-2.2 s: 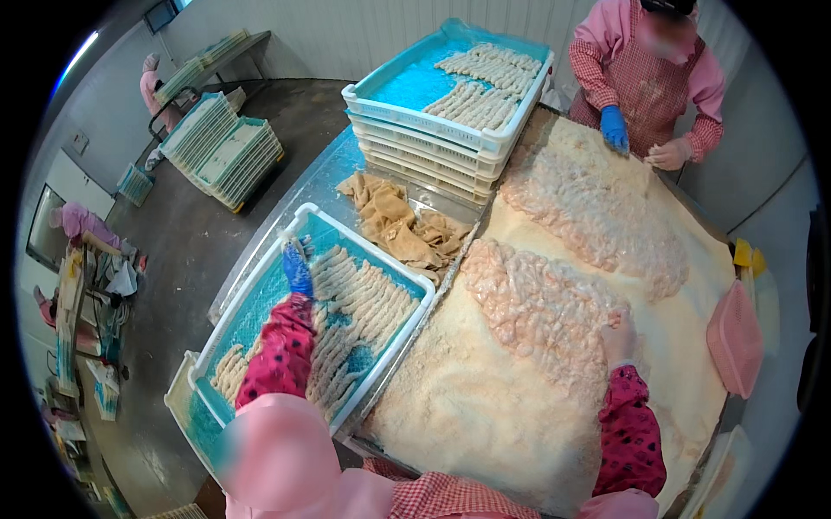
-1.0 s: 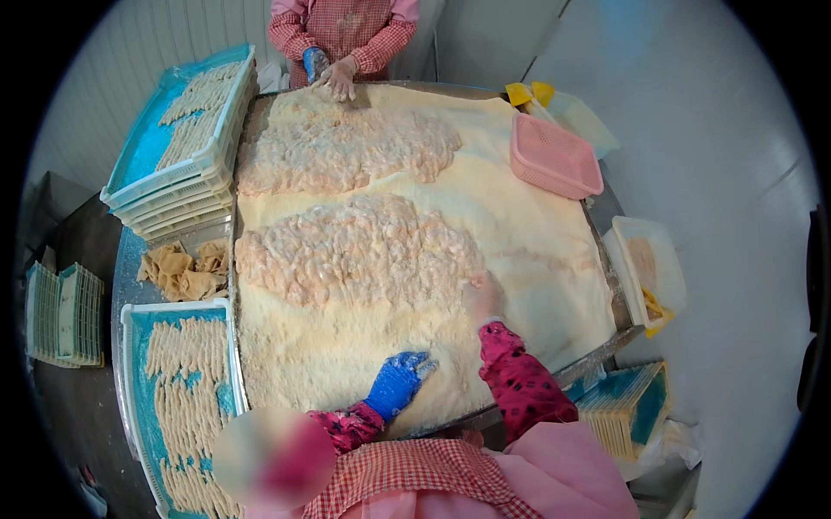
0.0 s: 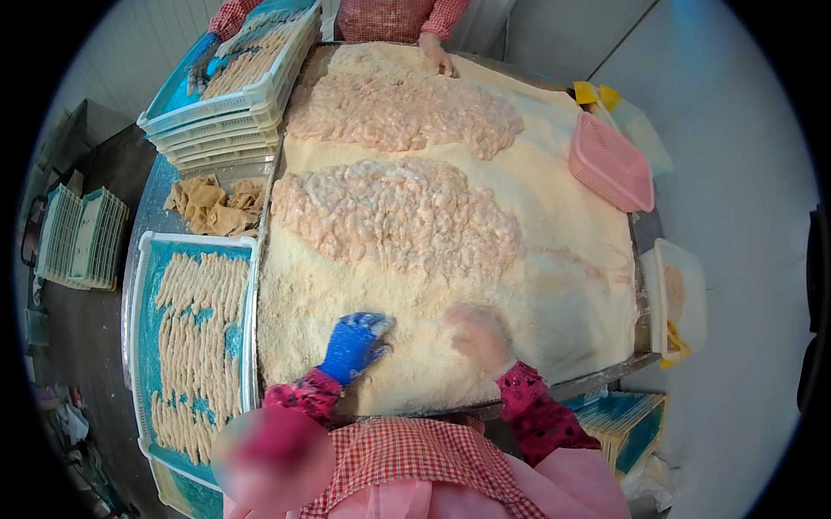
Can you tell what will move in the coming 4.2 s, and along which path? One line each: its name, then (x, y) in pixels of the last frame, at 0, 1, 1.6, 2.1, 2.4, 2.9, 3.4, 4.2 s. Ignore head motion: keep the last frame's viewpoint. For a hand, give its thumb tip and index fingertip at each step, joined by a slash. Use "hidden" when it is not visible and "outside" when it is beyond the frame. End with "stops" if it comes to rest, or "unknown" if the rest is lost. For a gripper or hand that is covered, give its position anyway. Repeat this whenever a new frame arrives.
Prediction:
breaded chicken strip: (454, 318) (399, 330) (301, 320) (161, 425) hidden hidden hidden hidden
breaded chicken strip: hidden hidden hidden hidden (432, 239) (472, 319) (430, 325) (360, 334)
left hand: (382, 343)/(390, 324) (380, 324)/(399, 314) (273, 305)/(291, 289) (143, 427)/(147, 423) (149, 379)/(144, 366) (437, 361)/(443, 332) (358, 345)/(362, 323) (339, 320)/(360, 307)
right hand: (459, 335)/(459, 316) (387, 333)/(376, 303) (384, 200)/(385, 189) (422, 185)/(421, 177) (429, 248)/(423, 239) (468, 327)/(483, 301) (461, 337)/(460, 317) (428, 260)/(435, 241)

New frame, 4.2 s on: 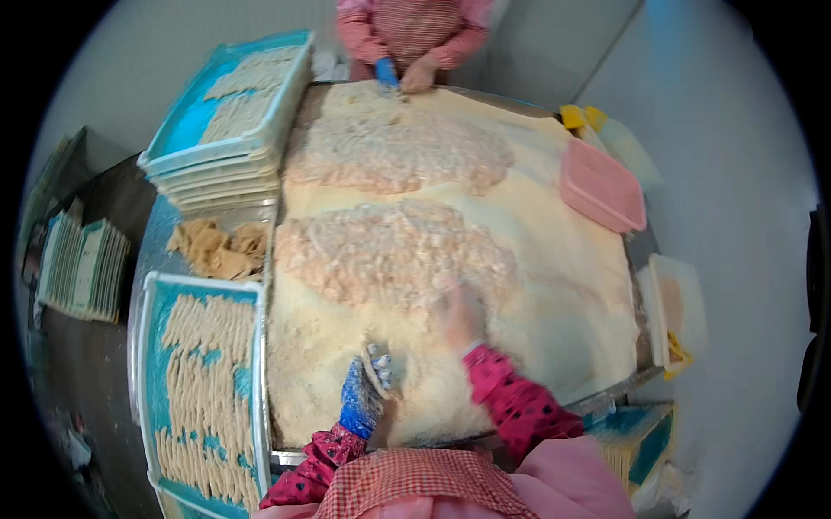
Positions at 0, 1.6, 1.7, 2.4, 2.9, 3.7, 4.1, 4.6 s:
breaded chicken strip: hidden hidden hidden (379, 377) (339, 379) (390, 372) (389, 381) (418, 371)
left hand: (353, 361)/(374, 348) (413, 366)/(419, 348) (403, 360)/(406, 345) (383, 394)/(383, 374) (351, 387)/(348, 374) (379, 369)/(384, 358) (369, 367)/(390, 356) (392, 378)/(399, 353)
right hand: (439, 302)/(446, 283) (478, 360)/(481, 347) (460, 373)/(459, 361) (471, 377)/(470, 359) (424, 366)/(417, 353) (446, 374)/(437, 359) (446, 377)/(440, 366) (390, 392)/(379, 364)

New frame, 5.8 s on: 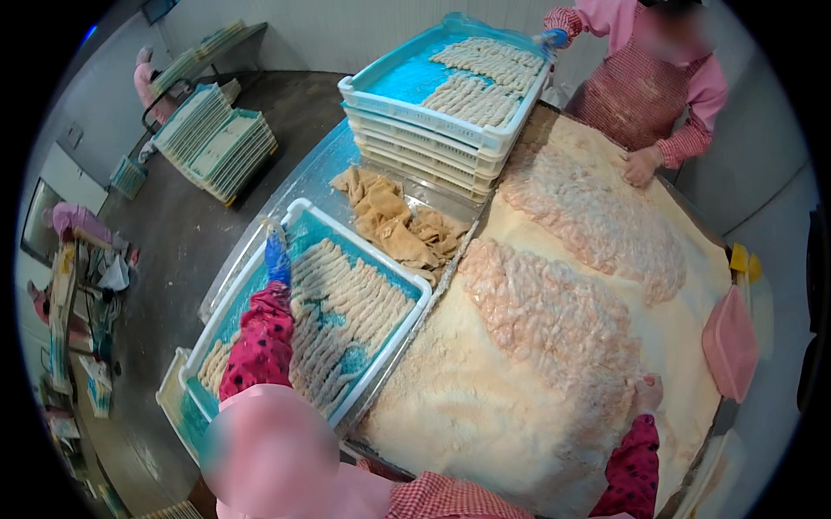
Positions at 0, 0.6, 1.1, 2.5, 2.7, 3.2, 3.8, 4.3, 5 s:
breaded chicken strip: hidden (514, 441) (516, 432) (255, 297) hidden hidden hidden hidden hidden
breaded chicken strip: hidden hidden hidden hidden (657, 404) (535, 419) (512, 440) (502, 406) (257, 289)
left hand: (280, 229)/(293, 224) (482, 385)/(492, 357) (510, 445)/(523, 426) (245, 286)/(250, 282) (267, 274)/(275, 267) (497, 436)/(514, 410) (511, 431)/(523, 420) (494, 390)/(517, 382) (237, 275)/(243, 277)
right hand: (642, 383)/(647, 382) (571, 451)/(579, 440) (553, 459)/(567, 441) (647, 399)/(649, 393) (643, 406)/(647, 401) (539, 451)/(554, 429) (532, 433)/(550, 410) (540, 406)/(558, 379) (644, 382)/(647, 379)

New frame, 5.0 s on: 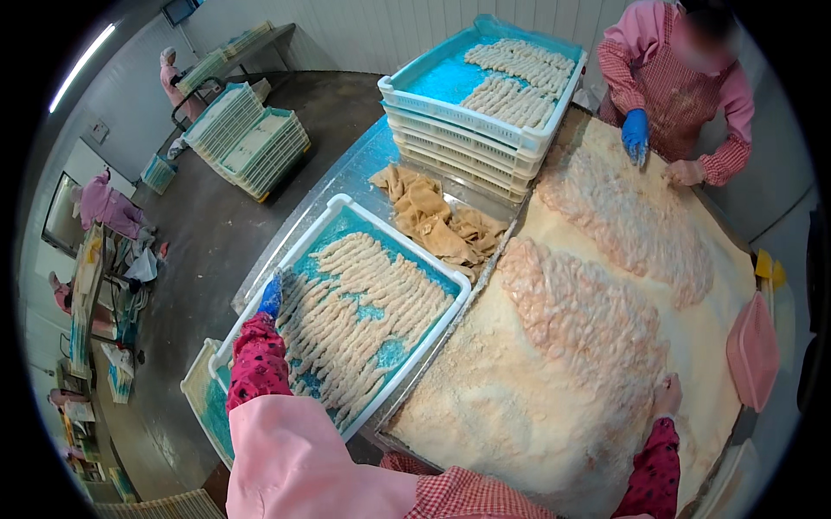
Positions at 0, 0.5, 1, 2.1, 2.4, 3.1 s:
breaded chicken strip: hidden (673, 394) (600, 439) (527, 386) (560, 438) (537, 446)
left hand: (263, 273)/(269, 276) (288, 313)/(286, 300) (543, 448)/(562, 413) (524, 401)/(535, 387) (544, 454)/(560, 438) (542, 428)/(550, 419)
right hand: (664, 386)/(667, 383) (672, 389)/(672, 390) (599, 444)/(607, 436) (575, 465)/(576, 454) (584, 430)/(589, 420) (569, 434)/(588, 411)

